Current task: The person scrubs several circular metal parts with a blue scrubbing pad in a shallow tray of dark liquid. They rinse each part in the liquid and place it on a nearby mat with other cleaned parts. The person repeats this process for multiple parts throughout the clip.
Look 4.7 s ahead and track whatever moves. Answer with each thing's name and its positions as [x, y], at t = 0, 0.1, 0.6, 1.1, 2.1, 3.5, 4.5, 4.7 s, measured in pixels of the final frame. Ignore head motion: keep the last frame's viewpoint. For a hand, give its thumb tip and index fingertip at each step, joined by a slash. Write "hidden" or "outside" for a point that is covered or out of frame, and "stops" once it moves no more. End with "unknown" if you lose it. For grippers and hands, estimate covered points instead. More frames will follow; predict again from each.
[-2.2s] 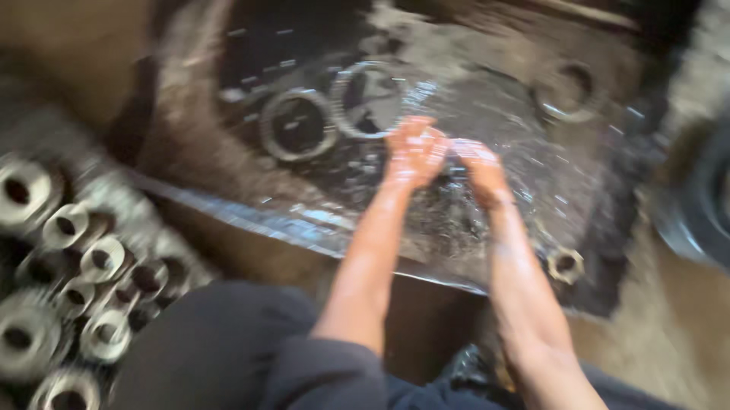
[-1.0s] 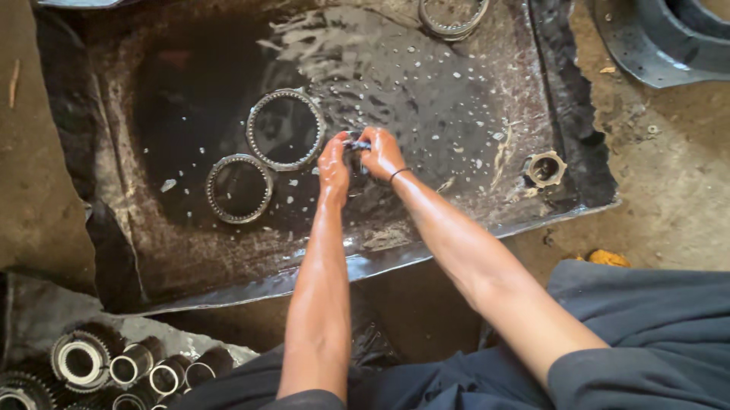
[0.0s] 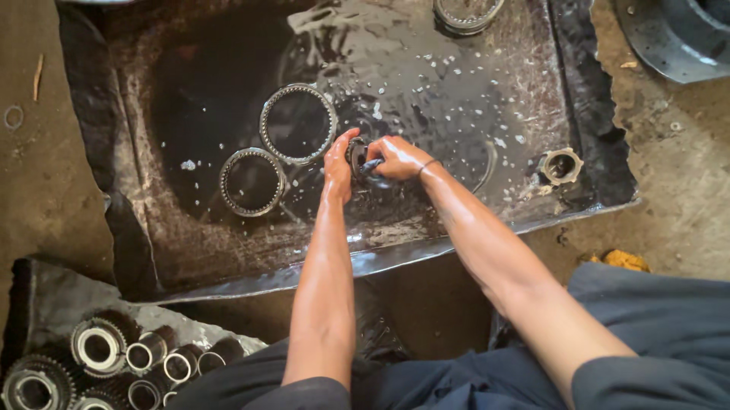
small toothed metal gear hub: [357, 157] [357, 158] [360, 161] [359, 157] [372, 145] [372, 154] [362, 158] [370, 155]
blue scrubbing pad: [372, 164] [375, 144] [394, 129] [370, 144] hidden [387, 138] [374, 132] [378, 133]
left hand: [343, 141]/[356, 134] [343, 140]/[355, 132] [348, 141]/[357, 135] [343, 137]/[349, 136] [386, 144]/[380, 127] [378, 156]/[378, 146] [369, 172]/[360, 161] [376, 162]/[373, 155]
right hand: [374, 173]/[369, 166] [385, 141]/[379, 133] [393, 134]/[397, 115] [373, 139]/[367, 140] [367, 124]/[365, 119] [377, 136]/[379, 130] [384, 129]/[383, 127] [376, 132]/[373, 127]

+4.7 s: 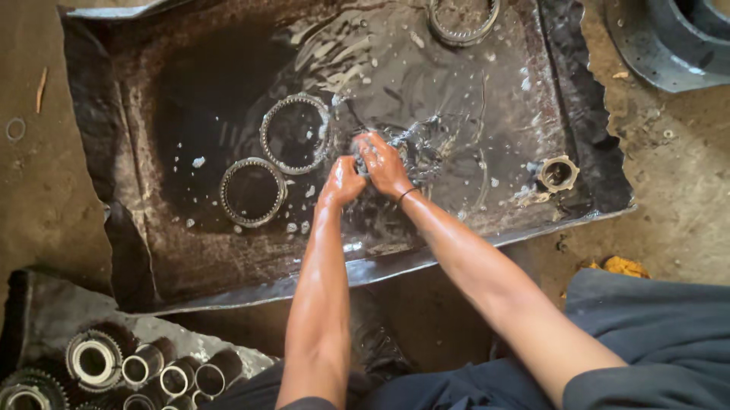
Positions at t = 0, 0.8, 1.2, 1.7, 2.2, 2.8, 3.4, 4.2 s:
small toothed metal gear hub: [360, 166] [366, 173] [375, 171] [358, 163] [364, 168] [366, 166] [359, 165] [369, 170]
blue scrubbing pad: [367, 145] [384, 149] [374, 151] [374, 155] [392, 141] [399, 118] [365, 136] [397, 141]
left hand: [366, 173]/[364, 167] [370, 183]/[365, 179] [383, 183]/[374, 167] [368, 172]/[361, 149] [367, 179]/[357, 168] [375, 174]/[366, 163] [365, 174]/[354, 167] [361, 155]/[366, 162]
right hand: [364, 145]/[361, 139] [381, 150]/[378, 141] [372, 137]/[375, 145] [379, 145]/[381, 149] [394, 149]/[394, 133] [406, 100]/[409, 113] [375, 133]/[374, 135] [395, 146]/[396, 130]

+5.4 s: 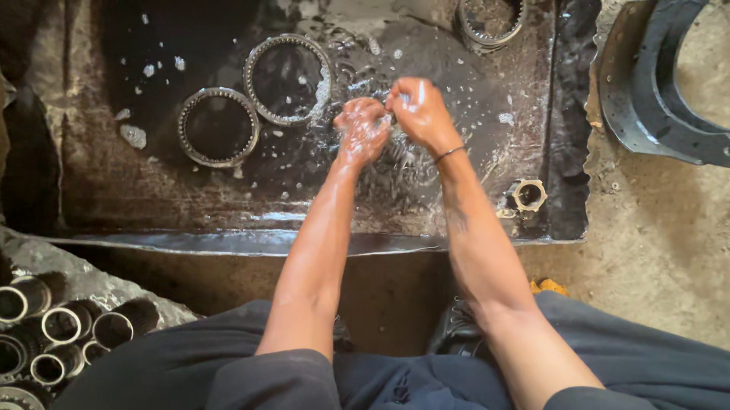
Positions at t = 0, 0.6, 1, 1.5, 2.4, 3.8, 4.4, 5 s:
small toothed metal gear hub: [386, 123] [364, 142] [363, 141] [368, 140] [373, 141] hidden [374, 153] [379, 144]
blue scrubbing pad: hidden [400, 112] [397, 152] [401, 110] [471, 81] [392, 72] [460, 85] [422, 114]
left hand: [390, 124]/[387, 112] [354, 106]/[358, 120] [353, 106]/[361, 125] [355, 105]/[362, 124] [379, 107]/[370, 113] [363, 121]/[369, 122] [393, 128]/[389, 134] [388, 117]/[385, 121]
right hand: [392, 104]/[390, 104] [380, 122]/[390, 107] [387, 159]/[376, 150] [387, 129]/[383, 117] [432, 116]/[436, 90] [344, 91]/[345, 85] [422, 110]/[438, 91] [409, 124]/[409, 105]

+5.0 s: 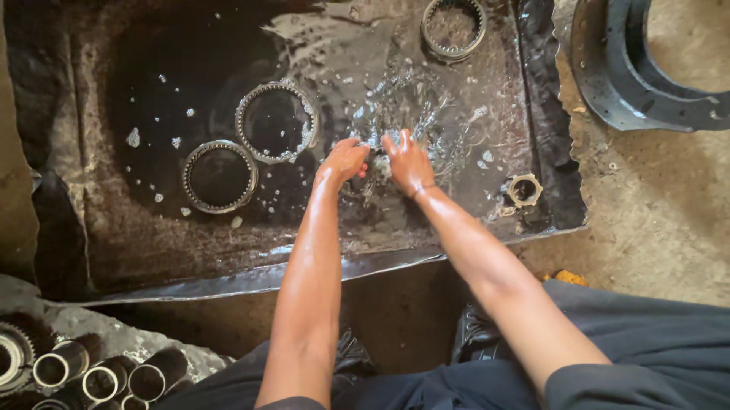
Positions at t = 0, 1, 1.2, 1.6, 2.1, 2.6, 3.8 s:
small toothed metal gear hub: [363, 171] [366, 184] [368, 182] [370, 161] [369, 142] [374, 138] [357, 132]
blue scrubbing pad: [390, 141] [340, 121] [350, 111] [403, 157] [438, 144] stops
left hand: [367, 145]/[365, 149] [364, 138]/[367, 138] [370, 138]/[376, 143] [380, 159]/[366, 150] [368, 141]/[370, 131] [367, 127]/[367, 129] [353, 117]/[331, 101]
right hand: [389, 148]/[386, 131] [328, 132]/[325, 128] [335, 116]/[345, 124] [394, 133]/[405, 134] [372, 154]/[373, 121] [382, 129]/[372, 123] [365, 122]/[356, 119]

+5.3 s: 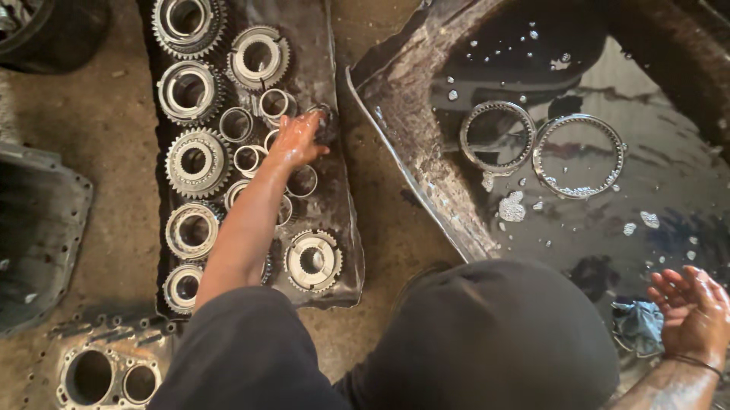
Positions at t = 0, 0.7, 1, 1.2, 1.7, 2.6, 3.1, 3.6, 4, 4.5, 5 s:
small toothed metal gear hub: [318, 120] [348, 123] stops
blue scrubbing pad: [638, 326] [638, 326] [633, 274] [629, 225] [631, 236] [635, 257] [599, 204] [569, 210] [547, 215] [534, 230] [591, 242]
thick toothed metal ring: outside outside outside outside outside [687, 223] [640, 234] [642, 241] [631, 233] [620, 235] [641, 235]
left hand: [326, 149]/[322, 110] [309, 64]/[305, 34] outside [664, 104]/[690, 79] outside [689, 220]/[670, 224] [645, 202]/[635, 220] [654, 206]/[639, 202] [640, 199]/[636, 216] [641, 188]/[627, 215] [677, 202]/[657, 199]
right hand: [697, 278]/[689, 275] [721, 289]/[725, 288] [653, 293]/[685, 304] [668, 278]/[701, 263] [642, 270]/[697, 272] [715, 306]/outside [685, 249]/[701, 245] [634, 257]/[632, 258] [628, 237]/[623, 242] [621, 271]/[625, 257] [653, 281]/[664, 260]

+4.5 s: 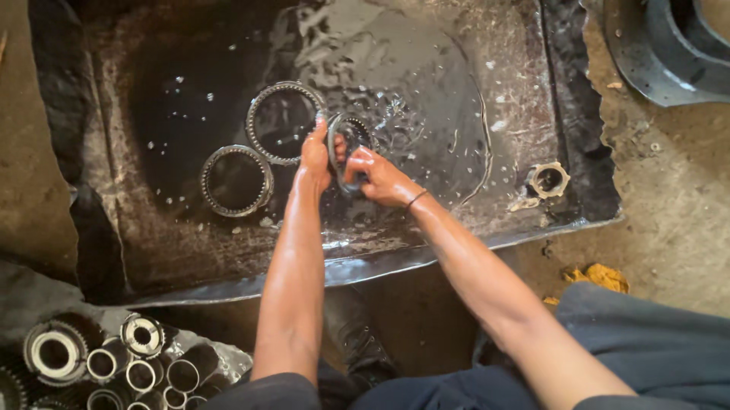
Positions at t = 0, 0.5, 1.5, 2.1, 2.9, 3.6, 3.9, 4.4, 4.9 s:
blue scrubbing pad: [352, 182] [380, 141] hidden hidden hidden hidden hidden hidden hidden
thick toothed metal ring: [350, 151] [352, 141] [374, 125] [376, 128] [359, 138] [378, 124] [375, 110] [378, 110] [359, 136]
left hand: [318, 118]/[338, 137] [331, 108]/[332, 112] [383, 112]/[367, 107] [383, 111]/[367, 108] [361, 124]/[350, 118] [391, 104]/[367, 117] [389, 101]/[367, 114] [391, 96]/[367, 112] [374, 119]/[348, 108]
right hand: [364, 180]/[350, 175] [391, 153]/[376, 138] [387, 166]/[365, 153] [373, 168]/[366, 163] [369, 182]/[348, 176] [376, 160]/[373, 158] [396, 149]/[385, 139] [390, 144]/[378, 126] [368, 174]/[353, 165]

